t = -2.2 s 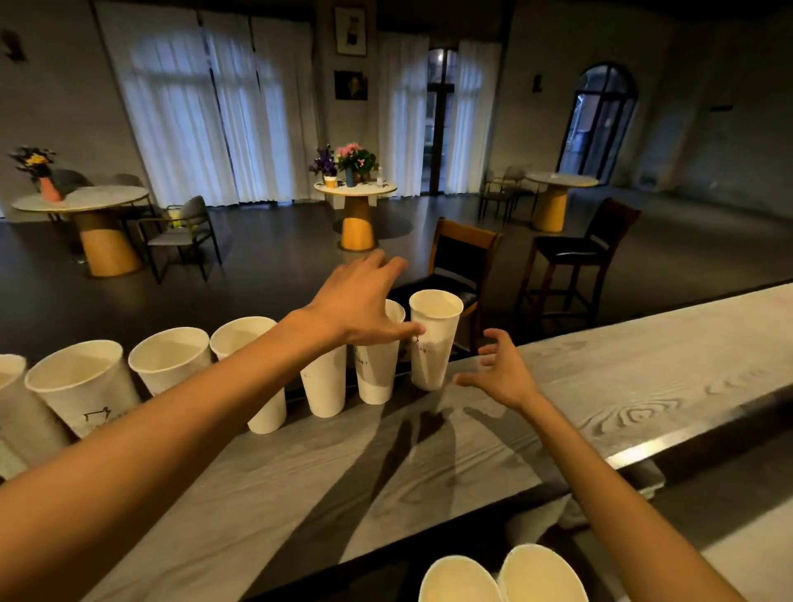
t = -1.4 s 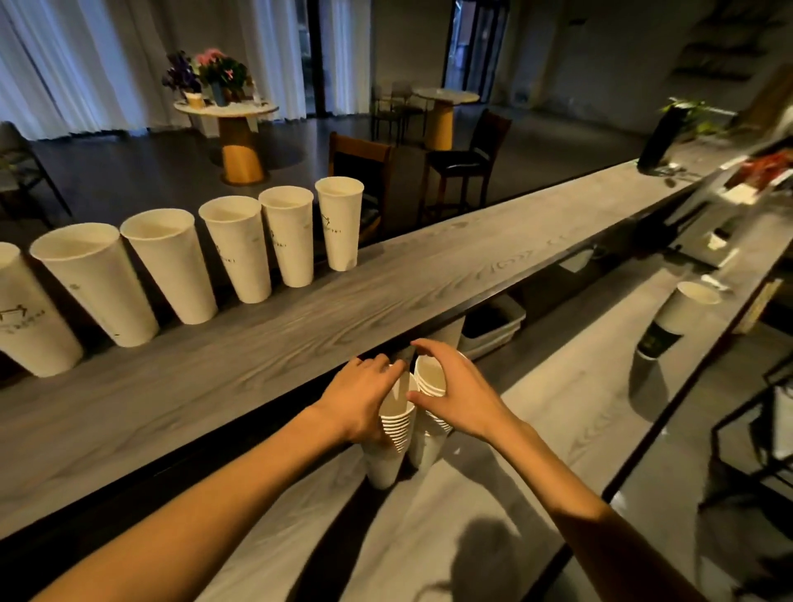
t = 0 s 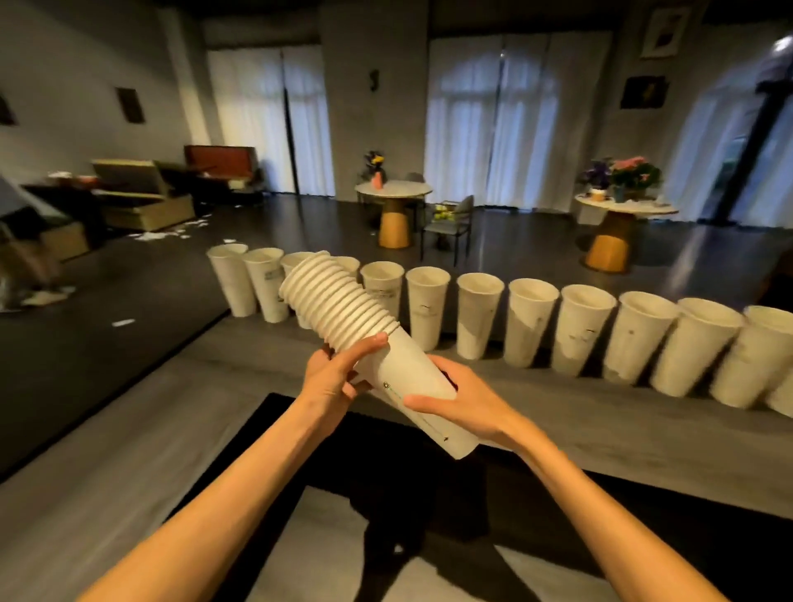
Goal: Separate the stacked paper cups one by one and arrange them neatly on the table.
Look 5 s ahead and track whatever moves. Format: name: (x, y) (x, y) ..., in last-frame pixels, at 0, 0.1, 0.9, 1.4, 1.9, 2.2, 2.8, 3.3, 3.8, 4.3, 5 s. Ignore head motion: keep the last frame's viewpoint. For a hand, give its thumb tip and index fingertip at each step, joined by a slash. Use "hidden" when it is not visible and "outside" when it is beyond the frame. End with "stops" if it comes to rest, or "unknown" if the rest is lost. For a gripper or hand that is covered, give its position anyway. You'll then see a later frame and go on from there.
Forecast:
stack of white paper cups: (375, 354) (335, 349) (59, 239) (120, 272) (227, 294) (207, 247) (185, 252) (295, 299) (236, 234) (272, 267) (320, 249)
white paper cup: hidden hidden (155, 266) (141, 257) (113, 244) stops
white paper cup: hidden hidden hidden hidden hidden (225, 309) (239, 286) (233, 301) stops
left hand: (388, 341)/(369, 337) (334, 330)/(318, 329) (31, 206)/(27, 218) (90, 246)/(83, 235) (163, 246)/(173, 241) (172, 234)/(161, 221) (134, 226)/(128, 207) (222, 249)/(230, 241) (190, 209)/(181, 202) (207, 225)/(216, 212) (285, 241)/(274, 218)
right hand: (401, 398)/(409, 356) (351, 391)/(359, 350) (199, 313)/(234, 282) (179, 306)/(213, 284) (207, 275)/(205, 295) (217, 326)/(241, 295) (220, 315)/(253, 288) (250, 277)/(247, 297) (261, 329)/(293, 300) (285, 311)/(291, 300) (299, 325)/(321, 297)

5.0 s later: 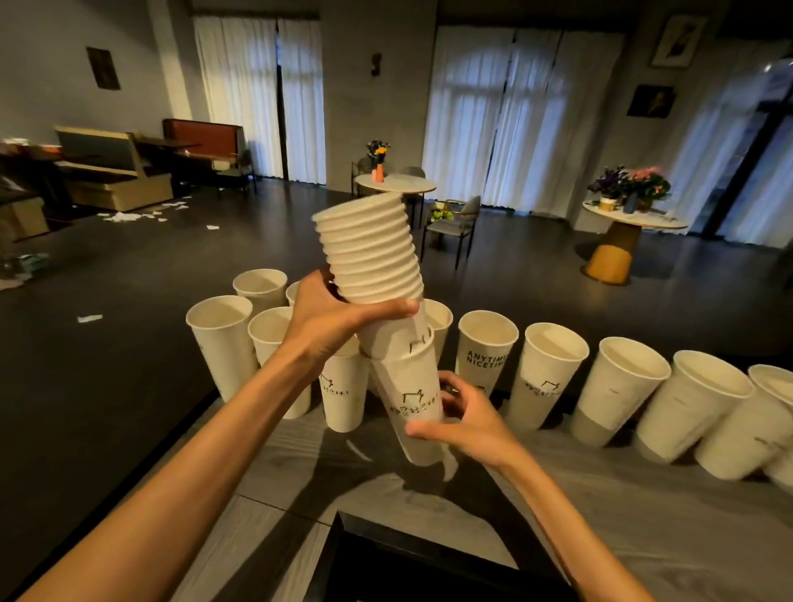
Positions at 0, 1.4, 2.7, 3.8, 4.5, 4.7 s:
stack of white paper cups: (375, 276) (465, 280) (550, 277) (709, 325) outside outside
white paper cup: hidden (501, 425) (485, 405) stops
white paper cup: hidden hidden (563, 441) (554, 415) stops
white paper cup: hidden hidden hidden (676, 480) (637, 460) (637, 460)
left hand: (414, 312)/(376, 262) (506, 270)/(438, 217) (597, 257)/(516, 214) (781, 302)/(646, 253) outside outside
right hand: (405, 427)/(422, 372) (480, 448)/(507, 391) (540, 462)/(565, 402) (681, 509)/(688, 436) outside/(762, 491) outside

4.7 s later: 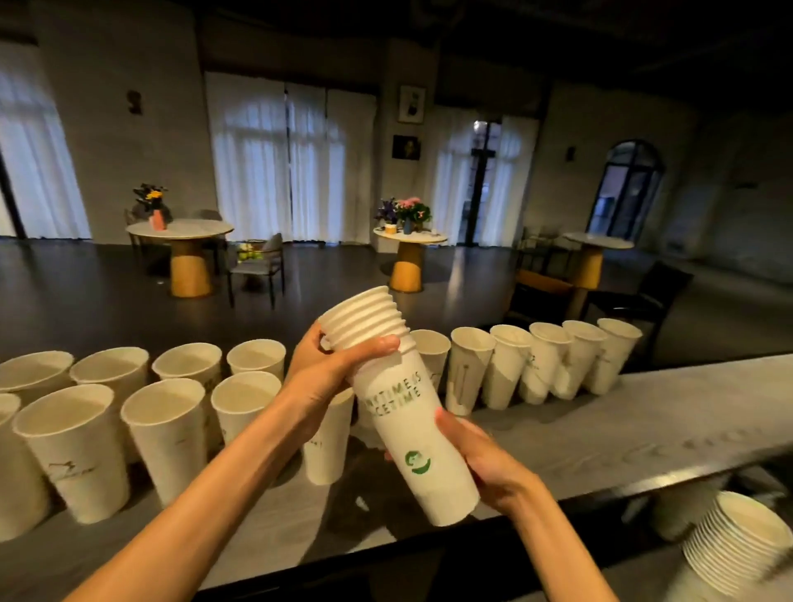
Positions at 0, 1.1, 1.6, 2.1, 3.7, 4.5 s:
stack of white paper cups: (400, 403) (468, 358) (456, 295) (467, 294) (619, 359) (528, 318)
white paper cup: hidden hidden (456, 413) (445, 415) (439, 403) (439, 403)
left hand: (398, 347)/(361, 312) (472, 313)/(424, 280) (470, 271)/(405, 230) (473, 269)/(421, 229) (619, 312)/(586, 297) (508, 271)/(478, 282)
right hand: (419, 422)/(393, 418) (479, 356)/(438, 373) (452, 434)/(463, 392) (449, 438)/(446, 400) (628, 347)/(578, 355) (528, 407)/(531, 373)

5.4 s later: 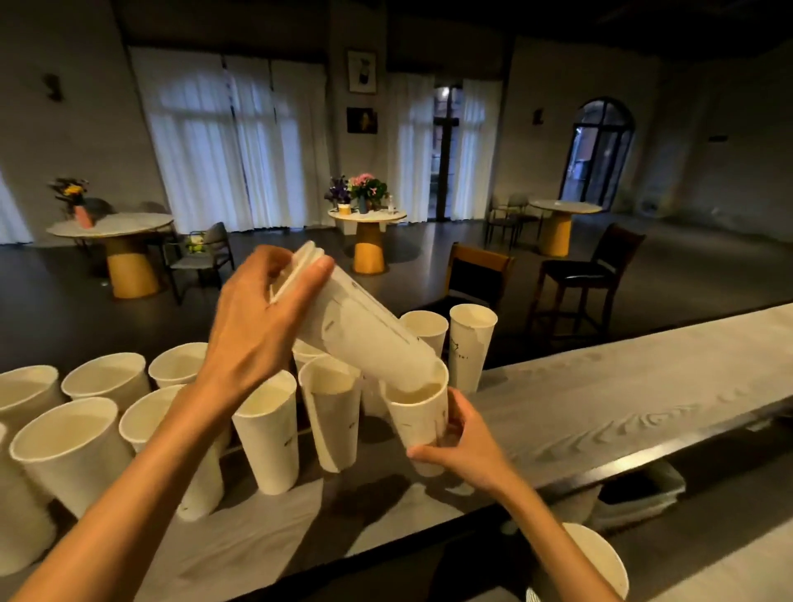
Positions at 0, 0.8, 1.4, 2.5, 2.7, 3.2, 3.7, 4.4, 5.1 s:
stack of white paper cups: (357, 323) (493, 360) (462, 339) (460, 397) (448, 389) (448, 389) (448, 389) (448, 389) hidden
stack of white paper cups: (582, 568) (582, 568) (582, 568) (582, 568) (582, 568) outside outside outside hidden
white paper cup: (419, 416) (400, 404) (400, 404) (400, 404) (400, 404) (400, 404) (400, 404) (400, 404) hidden
white paper cup: hidden hidden (536, 380) (498, 376) (496, 378) (496, 378) (496, 378) (496, 378) hidden
left hand: (324, 259)/(305, 258) (506, 281)/(476, 292) (509, 305)/(455, 278) (514, 356)/(472, 322) (552, 375)/(525, 348) outside/(614, 539) outside/(535, 552) outside unknown
right hand: (403, 450)/(430, 389) (524, 333)/(474, 366) (520, 402)/(534, 370) (505, 421)/(510, 380) (529, 427)/(534, 386) (641, 548)/(645, 522) outside outside unknown

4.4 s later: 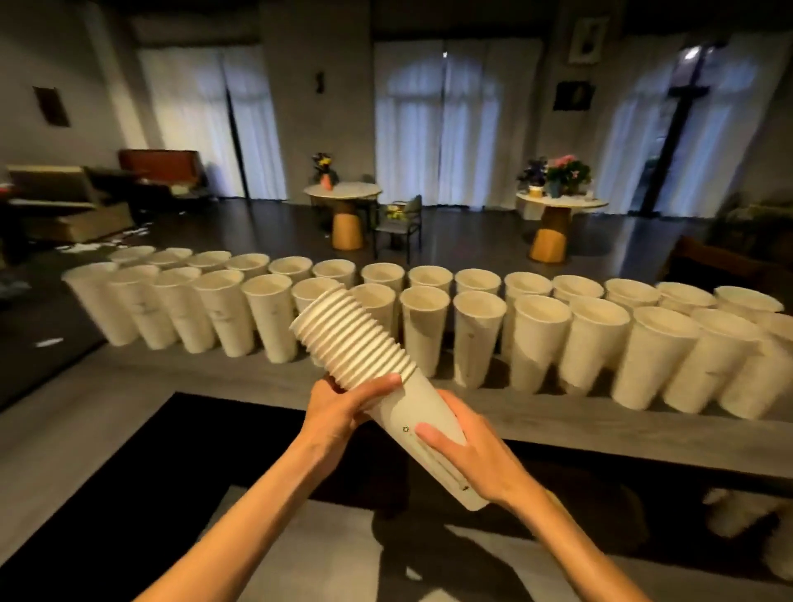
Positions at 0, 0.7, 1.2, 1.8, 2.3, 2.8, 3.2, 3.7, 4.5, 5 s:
stack of white paper cups: (388, 395) outside outside outside outside outside outside outside outside outside
white paper cup: hidden (86, 320) (61, 329) (45, 331) stops
white paper cup: hidden hidden hidden hidden (35, 328) (69, 340) (76, 317) stops
white paper cup: hidden hidden hidden hidden hidden hidden hidden (13, 361) (73, 313) (73, 313)
left hand: (403, 387)/(377, 364) (7, 279)/outside outside outside outside outside outside outside outside outside/(14, 316)
right hand: (411, 430)/(419, 389) (74, 351)/(117, 298) (31, 336)/(82, 305) (54, 296)/(32, 326) (17, 345)/(68, 308) (47, 347)/(100, 310) (77, 335)/(72, 361) (55, 389)/(79, 350) (139, 372)/(155, 375) (47, 381)/(93, 368)

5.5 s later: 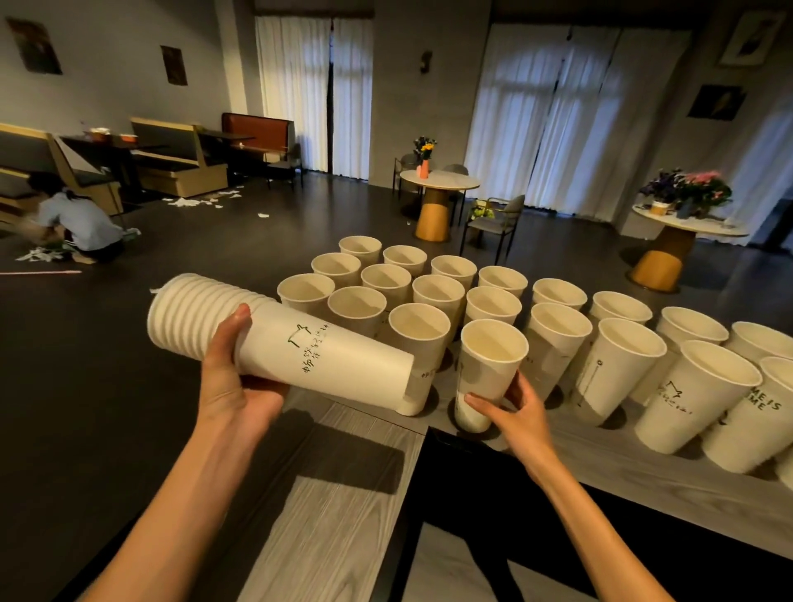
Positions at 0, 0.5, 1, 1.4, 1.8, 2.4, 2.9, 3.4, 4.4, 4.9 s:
stack of white paper cups: (283, 344) (408, 378) (446, 324) (409, 321) (467, 364) (671, 432) (611, 378) (703, 443) (623, 398) (739, 435)
white paper cup: (486, 375) (534, 367) stops
white paper cup: hidden hidden (531, 436) (568, 402) (559, 364) (559, 364) (559, 364) (559, 364) (559, 364) hidden
white paper cup with green print: hidden hidden hidden hidden hidden hidden (654, 430) (707, 400) stops
white paper cup: hidden hidden hidden hidden hidden hidden hidden hidden (743, 449) (725, 430)
left hand: (256, 306)/(259, 314) (397, 337)/(381, 327) (497, 347)/(466, 325) (397, 280)/(385, 280) (460, 316)/(443, 308) (729, 405)/(634, 369) (643, 341)/(565, 324) (767, 428)/(711, 394) (608, 339)/(590, 330) (757, 385)/(667, 358)
right hand: (464, 394)/(500, 361) (499, 397)/(499, 414) (536, 466)/(520, 400) (542, 429)/(572, 379) (533, 442)/(559, 394) (747, 478)/(649, 461) (641, 463)/(635, 402) (746, 443)/(664, 471) (719, 467)/(751, 431) (727, 493)/(740, 466)

